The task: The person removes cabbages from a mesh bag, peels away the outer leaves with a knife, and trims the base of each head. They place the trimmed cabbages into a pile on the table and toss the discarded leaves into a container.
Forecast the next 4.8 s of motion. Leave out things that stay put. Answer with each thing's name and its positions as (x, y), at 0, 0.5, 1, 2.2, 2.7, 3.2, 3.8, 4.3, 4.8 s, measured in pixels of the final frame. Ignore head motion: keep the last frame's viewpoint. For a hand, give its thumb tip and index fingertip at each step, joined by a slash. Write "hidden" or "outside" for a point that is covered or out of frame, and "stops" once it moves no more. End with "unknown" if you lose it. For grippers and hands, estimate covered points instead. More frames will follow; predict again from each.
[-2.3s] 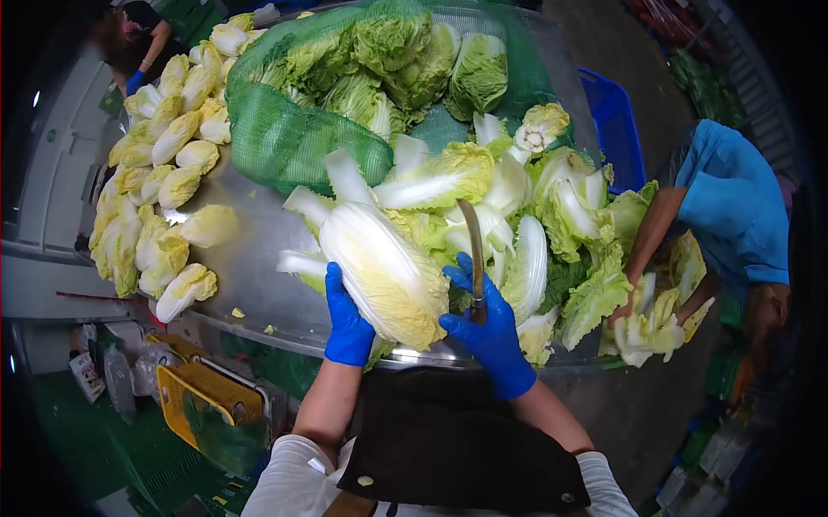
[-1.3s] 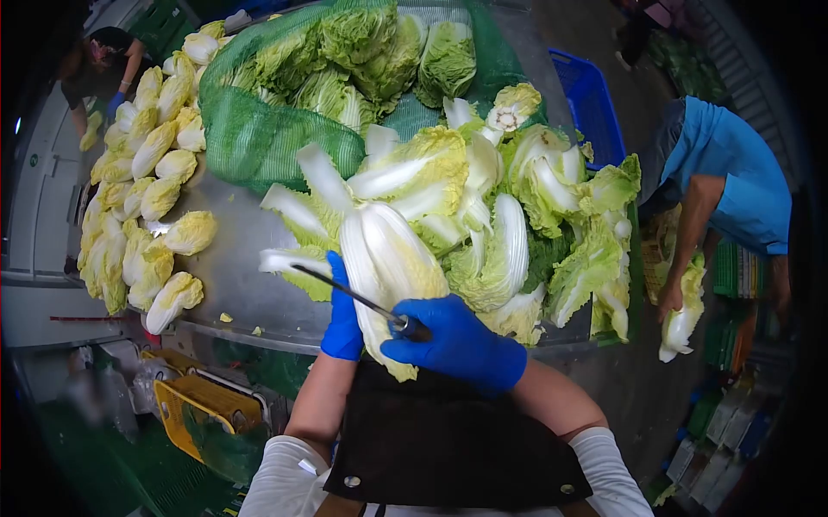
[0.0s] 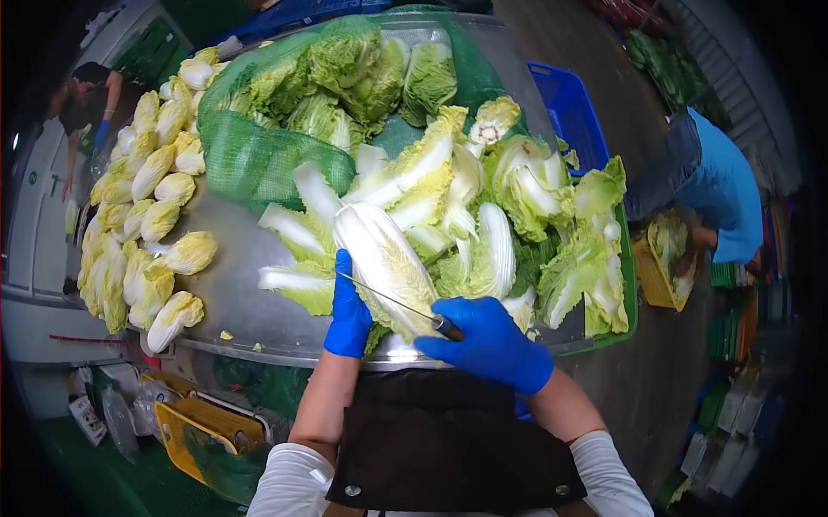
curved knife: (404, 306) (459, 227) (470, 189) (435, 263) (436, 253) (438, 245) (490, 231) (507, 190) (428, 240)
napa cabbage head: (386, 269) (398, 291) (385, 307) (413, 325) (366, 305) (413, 339) (330, 299) (329, 284) (360, 278)
pale yellow cabbage leaf: hidden hidden hidden hidden hidden hidden (440, 334) (450, 245) (459, 222)
left hand: (341, 251)/(366, 238) (366, 273)/(391, 253) (344, 281)/(386, 263) (395, 332)/(399, 280) (312, 273)/(378, 253) (394, 318)/(403, 286) (297, 278)/(330, 248) (283, 269)/(308, 236) (287, 270)/(323, 213)
right hand: (423, 340)/(433, 318) (456, 241)/(447, 225) (461, 239)/(460, 225) (441, 307)/(440, 277) (498, 253)/(522, 212) (426, 294)/(426, 277) (459, 283)/(455, 261) (460, 241)/(476, 214) (407, 299)/(398, 288)

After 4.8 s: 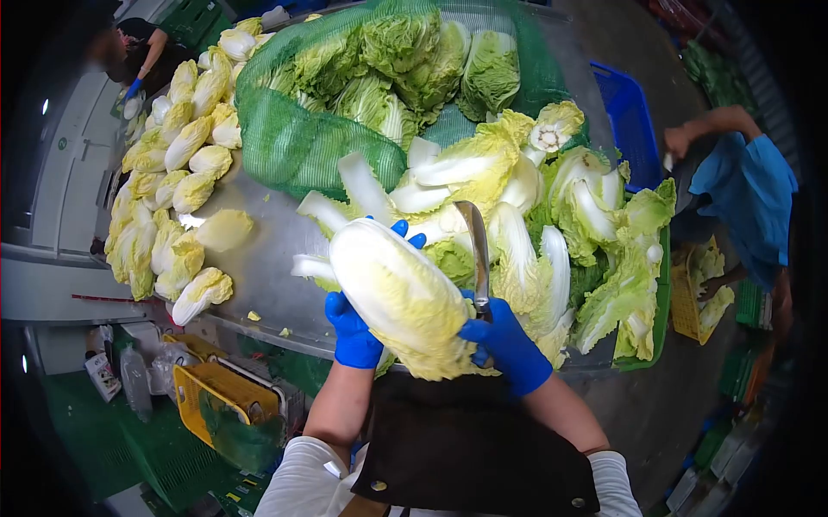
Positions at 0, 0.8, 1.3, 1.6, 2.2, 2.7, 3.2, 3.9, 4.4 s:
curved knife: (480, 261) (464, 273) (571, 200) (466, 248) (468, 250) (438, 274) (582, 222) (437, 264) (375, 255)
napa cabbage head: (404, 297) (408, 287) (442, 333) (437, 326) (409, 323) (445, 344) (380, 324) (362, 275) (271, 235)
pale yellow cabbage leaf: hidden hidden (473, 242) (491, 151) stops
left hand: (327, 290)/(369, 221) (347, 266)/(384, 232) (409, 288)/(443, 274) (420, 284)/(436, 270) (354, 270)/(425, 245) (421, 322)/(428, 286) (314, 287)/(377, 263) (298, 272)/(340, 237) (226, 235)/(250, 210)
right hand: (450, 324)/(440, 305) (449, 322)/(463, 290) (532, 240)/(503, 230) (450, 310)/(462, 274) (469, 313)/(475, 265) (446, 332)/(450, 282) (552, 260)/(559, 233) (400, 326)/(420, 263) (357, 302)/(364, 276)

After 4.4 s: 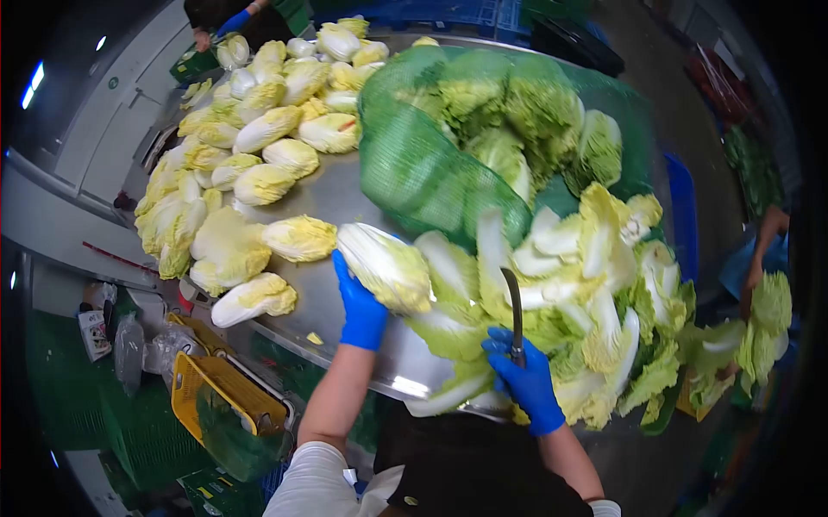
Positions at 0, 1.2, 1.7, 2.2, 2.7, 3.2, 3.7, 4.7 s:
curved knife: (516, 317) (571, 304) (606, 325) (632, 299) (654, 275) (673, 252) (631, 161) (612, 331)
napa cabbage head: (596, 151) (596, 151) (596, 151) (596, 151) (596, 151) (596, 151) (605, 151) (543, 312)
heap of loose cabbage leaves: (576, 304) (584, 308) (586, 301) (580, 297) (647, 212) (641, 221) stops
left hand: (331, 253)/(362, 231) (469, 405)/(494, 349) (521, 406)/(540, 367) (549, 379)/(557, 346) (671, 262)/(669, 241) (605, 175)/(600, 165) (605, 155)/(589, 149) (491, 321)/(489, 303)
right hand: (493, 358)/(496, 333) (559, 339)/(591, 305) (593, 352)/(617, 321) (581, 373)/(609, 347) (671, 259)/(672, 256) (670, 250)/(674, 237) (624, 167)/(621, 177) (604, 338)/(601, 323)

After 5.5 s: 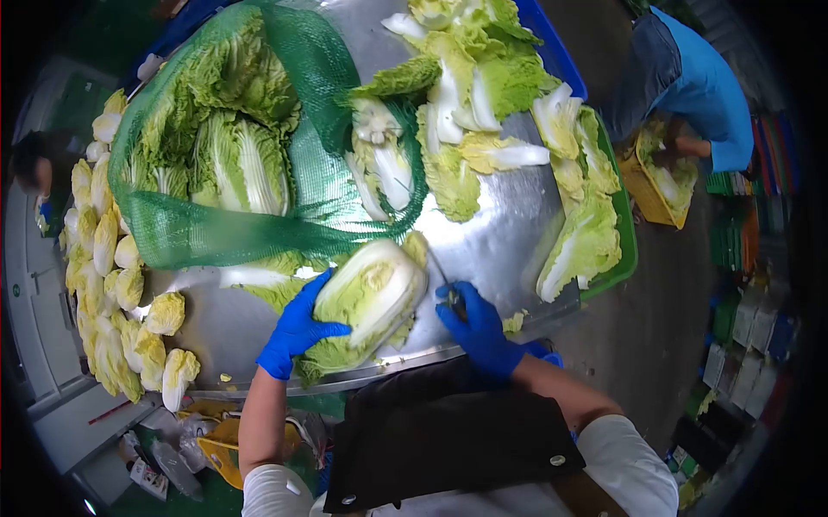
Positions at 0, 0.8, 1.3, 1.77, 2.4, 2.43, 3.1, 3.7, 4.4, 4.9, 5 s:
curved knife: (442, 278) (421, 277) (397, 241) (411, 227) (439, 198) (434, 195) (368, 255) (408, 284) (339, 259) (357, 235) (353, 234)
napa cabbage head: (364, 302) (370, 291) (356, 283) (388, 270) (343, 289) (343, 289) (346, 296) (345, 293) (346, 300) (354, 283) (352, 284)
left hand: (350, 330)/(330, 275) (360, 337)/(313, 282) (340, 320)/(313, 272) (371, 349)/(321, 273) (330, 308)/(291, 261) (327, 305)/(289, 259) (285, 309)/(228, 272) (310, 297)/(308, 256) (304, 317)/(301, 280) (276, 329)/(256, 312) (302, 343)/(256, 317)
right hand: (437, 314)/(443, 296) (429, 296)/(436, 288) (413, 271)/(417, 267) (467, 285)/(450, 222) (433, 241)/(441, 224) (436, 231)/(448, 218) (359, 323)/(372, 267) (400, 344)/(408, 284) (340, 317)/(349, 273) (345, 292)/(359, 260) (342, 293)/(355, 258)

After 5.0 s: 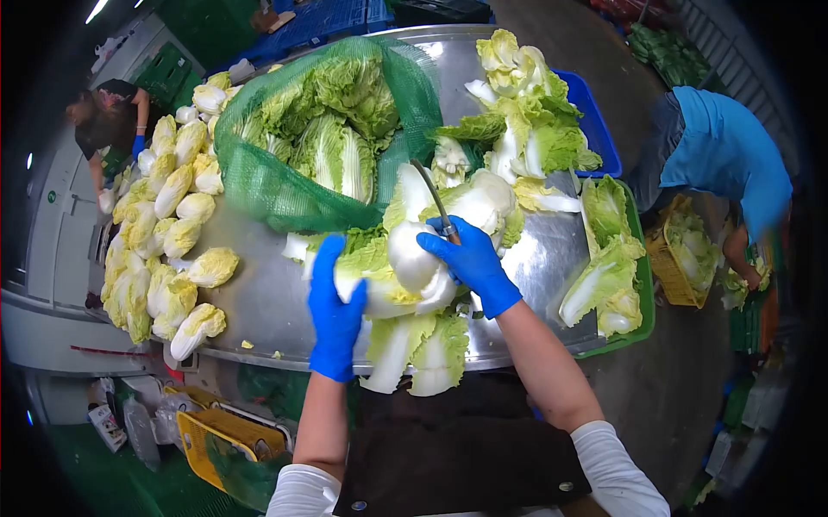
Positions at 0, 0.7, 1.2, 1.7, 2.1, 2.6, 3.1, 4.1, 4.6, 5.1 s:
curved knife: (437, 203) (504, 217) (422, 223) (435, 222) (444, 228) (441, 216) (430, 244) (416, 223) (415, 232) (414, 242)
napa cabbage head: (417, 258) (329, 240) (350, 250) (355, 248) (351, 258) (354, 235) (358, 255) (395, 318) (333, 287) (343, 256)
left hand: (366, 285)/(340, 247) (263, 238)/(294, 205) (289, 240)/(329, 207) (285, 248)/(326, 206) (289, 259)/(324, 217) (270, 272)/(315, 226) (294, 250)/(340, 212) (351, 299)/(388, 278) (279, 275)/(323, 239) (276, 259)/(325, 212)
right hand: (421, 239)/(430, 229) (479, 258)/(481, 244) (402, 264)/(406, 243) (436, 242)/(425, 283) (432, 254)/(420, 261) (405, 282)/(421, 231) (414, 288)/(423, 273) (402, 275)/(404, 252) (466, 244)/(491, 194) (393, 294)/(399, 277)

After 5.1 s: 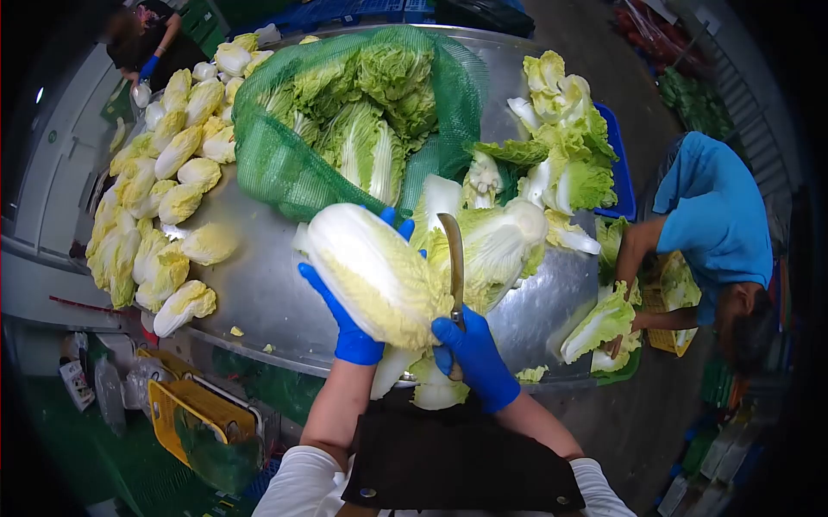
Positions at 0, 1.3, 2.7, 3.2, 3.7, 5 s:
curved knife: (457, 274) (479, 284) (472, 255) (465, 252) (522, 225) (500, 219)
napa cabbage head: (376, 275) (417, 292) (412, 343) (433, 312) (409, 328) (353, 284)
left hand: (299, 266)/(359, 220) (395, 294)/(392, 243) (402, 286)/(454, 304) (408, 296)/(415, 263) (369, 292)/(433, 276) (314, 257)/(376, 244)
right hand: (430, 329)/(431, 305) (437, 309)/(463, 250) (464, 314)/(461, 292) (442, 318)/(458, 271) (503, 281)/(514, 253) (474, 233)/(488, 213)

